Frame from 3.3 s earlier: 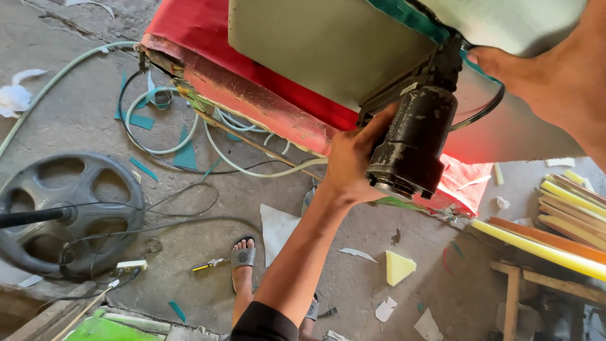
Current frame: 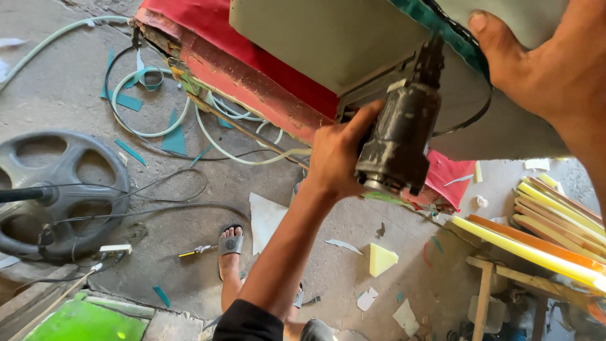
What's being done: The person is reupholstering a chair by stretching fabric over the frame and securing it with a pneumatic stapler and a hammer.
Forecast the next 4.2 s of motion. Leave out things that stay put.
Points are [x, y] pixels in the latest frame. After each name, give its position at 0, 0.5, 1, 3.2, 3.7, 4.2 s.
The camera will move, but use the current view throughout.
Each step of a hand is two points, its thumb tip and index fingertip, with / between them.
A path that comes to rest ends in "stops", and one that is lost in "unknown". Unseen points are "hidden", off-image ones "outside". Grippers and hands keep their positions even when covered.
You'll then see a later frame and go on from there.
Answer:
black pneumatic stapler: [398, 128] [281, 277] [250, 66] hidden hidden hidden
claw hammer with red and black handle: hidden outside outside [440, 160] [442, 118] [439, 73]
left hand: [381, 161]/[382, 107] [300, 273]/[298, 227] [244, 184]/[197, 29] [436, 193]/[429, 165] [451, 160]/[467, 136] [457, 112]/[463, 101]

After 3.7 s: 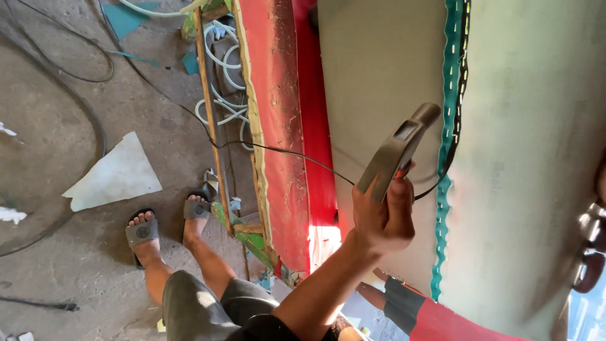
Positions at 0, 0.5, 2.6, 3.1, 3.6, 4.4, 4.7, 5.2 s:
claw hammer with red and black handle: [398, 159] [417, 130] [400, 104] [425, 110] [399, 162] [374, 89] [383, 73] [414, 68]
left hand: [396, 180]/[417, 173] [419, 153]/[417, 161] [394, 127]/[415, 155] [423, 131]/[428, 153] [399, 182]/[417, 198] [384, 118]/[408, 133] [396, 95]/[410, 129] [417, 82]/[406, 117]

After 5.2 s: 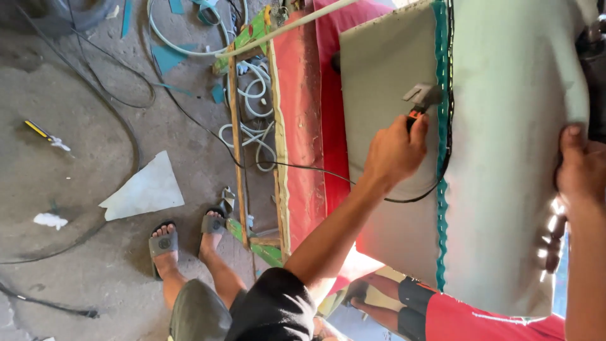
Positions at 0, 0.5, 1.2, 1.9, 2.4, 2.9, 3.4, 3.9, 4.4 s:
black pneumatic stapler: hidden [551, 78] [551, 78] [556, 85] outside [367, 77] [310, 170] [328, 145] [359, 165]
claw hammer with red and black handle: [418, 107] [295, 217] [584, 111] [529, 168] [529, 168] [529, 168] hidden hidden hidden
long black trim strip: [415, 199] [415, 199] [415, 199] [431, 168] [443, 203] [436, 242] [423, 247] [428, 206] hidden
left hand: [421, 117]/[414, 142] [313, 226]/[308, 236] outside outside outside [417, 146]/[422, 132] [319, 169]/[320, 189] [333, 144]/[337, 162] [360, 188]/[379, 180]
right hand: [570, 124]/[560, 149] [531, 125]/[529, 163] outside [459, 176]/[445, 177] [473, 213]/[461, 236] [457, 265]/[445, 282] [433, 259]/[423, 255] [428, 221]/[441, 226] unknown

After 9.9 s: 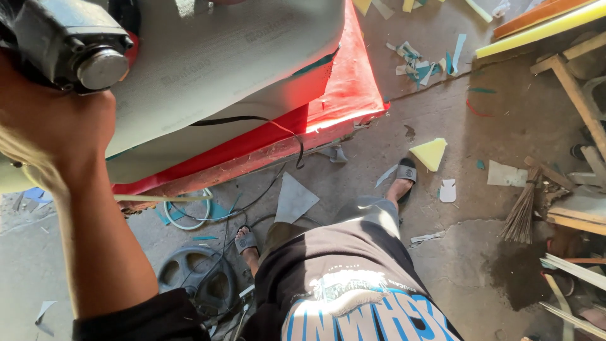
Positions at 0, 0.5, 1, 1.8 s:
black pneumatic stapler: [76, 43] [95, 78] [171, 132] [240, 181]
left hand: [105, 47]/[48, 52] [77, 92]/[43, 96] [93, 167]/[72, 178] [248, 187]/[237, 179]

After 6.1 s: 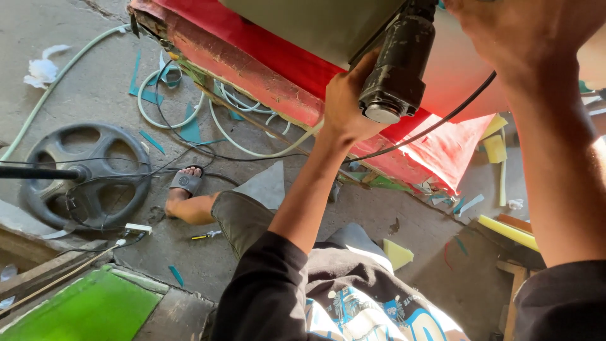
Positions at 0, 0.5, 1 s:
black pneumatic stapler: [398, 66] [397, 66] [369, 121]
left hand: [398, 100]/[391, 54] [396, 96]/[388, 68] [372, 152]/[366, 126]

